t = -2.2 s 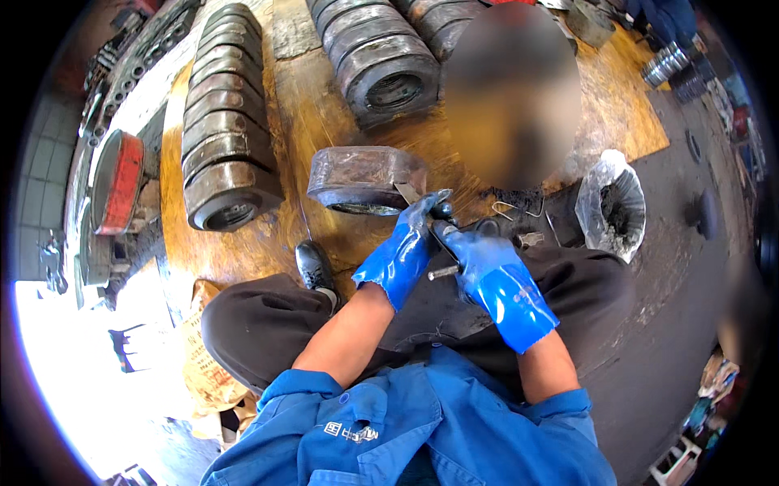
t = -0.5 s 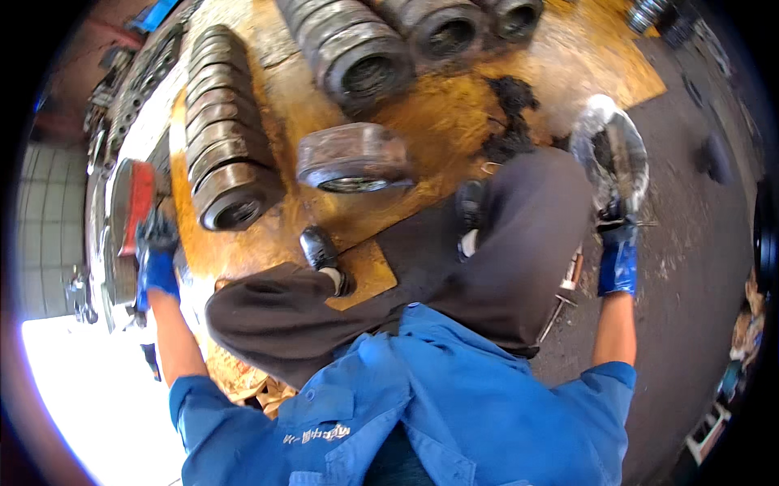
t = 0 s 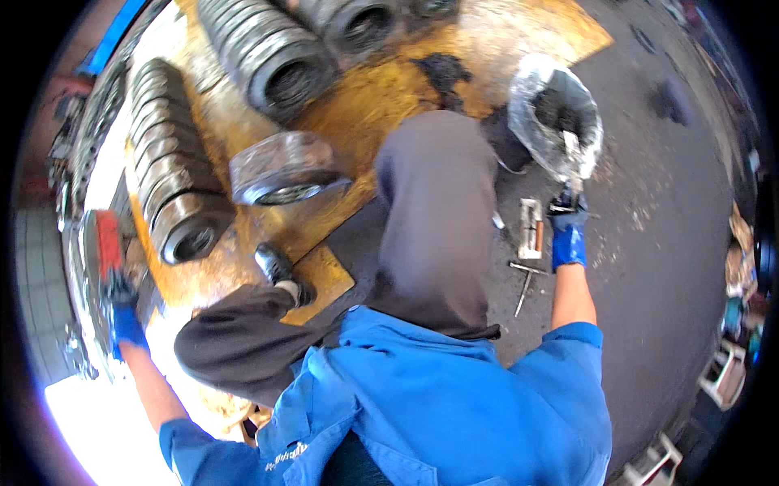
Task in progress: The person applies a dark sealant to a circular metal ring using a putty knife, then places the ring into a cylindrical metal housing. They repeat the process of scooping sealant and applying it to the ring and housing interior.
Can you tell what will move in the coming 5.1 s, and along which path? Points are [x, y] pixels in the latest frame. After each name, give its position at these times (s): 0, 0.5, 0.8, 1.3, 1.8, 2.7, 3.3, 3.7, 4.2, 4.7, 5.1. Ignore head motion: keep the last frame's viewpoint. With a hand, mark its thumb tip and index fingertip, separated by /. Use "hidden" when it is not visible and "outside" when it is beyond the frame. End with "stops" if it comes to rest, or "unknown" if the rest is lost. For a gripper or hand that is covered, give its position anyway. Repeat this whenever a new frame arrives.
heavy steel bearing housing with round bore: [287, 169] [287, 169] [287, 169] [287, 169] [291, 169] [297, 167] [290, 168] [286, 172] [288, 170] [311, 147] [296, 158]
long flat metal scraper: [572, 164] [581, 206] [549, 219] hidden hidden hidden hidden hidden hidden hidden hidden
short steel rod: [565, 209] [573, 253] [546, 266] hidden hidden hidden hidden hidden hidden hidden hidden
left hand: [133, 284]/[129, 269] [167, 180]/[174, 169] [213, 152]/[217, 145] [232, 165]/[225, 162] [236, 185]/[239, 179] [256, 196]/[255, 185] [247, 188]/[262, 187] [246, 186]/[258, 183] [246, 170]/[263, 160] [292, 140]/[293, 145] [272, 165]/[288, 164]
right hand: [585, 194]/[575, 186] [582, 229]/[573, 221] [560, 241]/[547, 239] [535, 209]/[525, 204] [544, 205]/[531, 202] [556, 203]/[543, 205] [310, 35]/[318, 33] [278, 134]/[288, 132] [286, 135]/[302, 138] [324, 136]/[327, 145] [310, 157]/[318, 155]

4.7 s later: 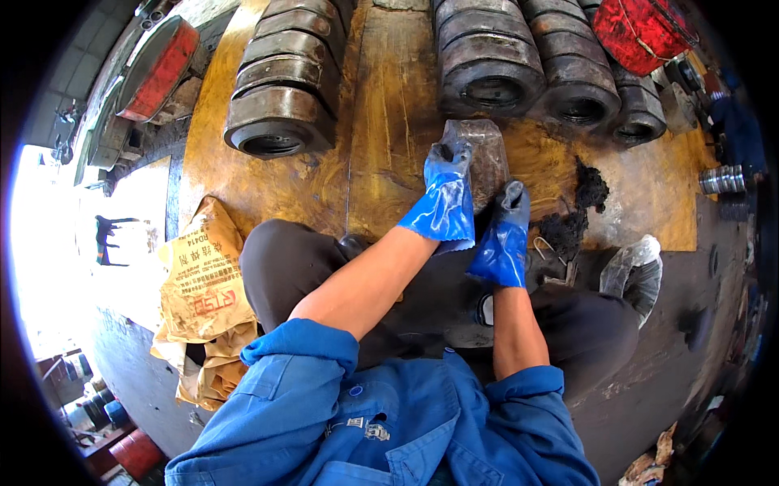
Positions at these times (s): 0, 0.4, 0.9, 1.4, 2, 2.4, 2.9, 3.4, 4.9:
heavy steel bearing housing with round bore: [476, 168] [459, 166] [428, 184] [401, 196] [392, 200] [392, 199] [406, 193] [410, 195] [414, 183]
left hand: [469, 147]/[458, 146] [432, 149]/[441, 159] [374, 163]/[385, 166] [350, 176]/[365, 186] [332, 182]/[348, 187] [328, 182]/[341, 187] [332, 161]/[342, 164] [339, 165]/[348, 168] [211, 94]/[223, 80]
right hand: [514, 188]/[505, 193] [487, 191]/[489, 191] [491, 227]/[487, 228] [480, 233]/[475, 236] [464, 235]/[458, 239] [451, 232]/[446, 228] [413, 249]/[425, 237] [428, 247]/[436, 239] [577, 330]/[566, 336]

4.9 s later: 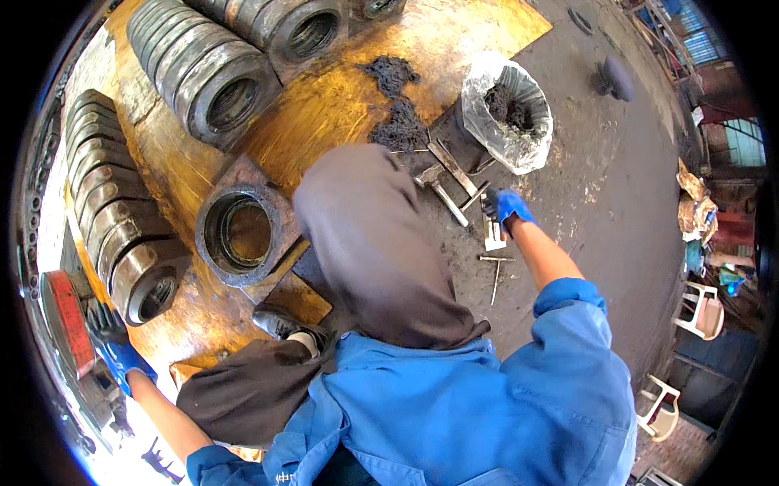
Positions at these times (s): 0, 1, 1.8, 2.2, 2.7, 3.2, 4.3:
long flat metal scraper: [453, 168] [453, 168] [502, 180] [437, 141] [232, 61] [295, 219] [325, 193]
short steel rod: [475, 197] hidden [514, 179] [555, 122] [302, 97] [325, 247] [334, 225]
left hand: [100, 329]/[95, 314] [90, 310]/[97, 293] [88, 307]/[93, 283] [99, 269]/[105, 249] [262, 251]/[281, 241] [281, 271]/[284, 260] [269, 280]/[267, 280]
right hand: [478, 177]/[476, 190] [468, 187]/[467, 193] [508, 186]/[499, 183] [554, 140]/[544, 132] [253, 103]/[258, 91] [326, 239]/[311, 223] [314, 218]/[310, 233]

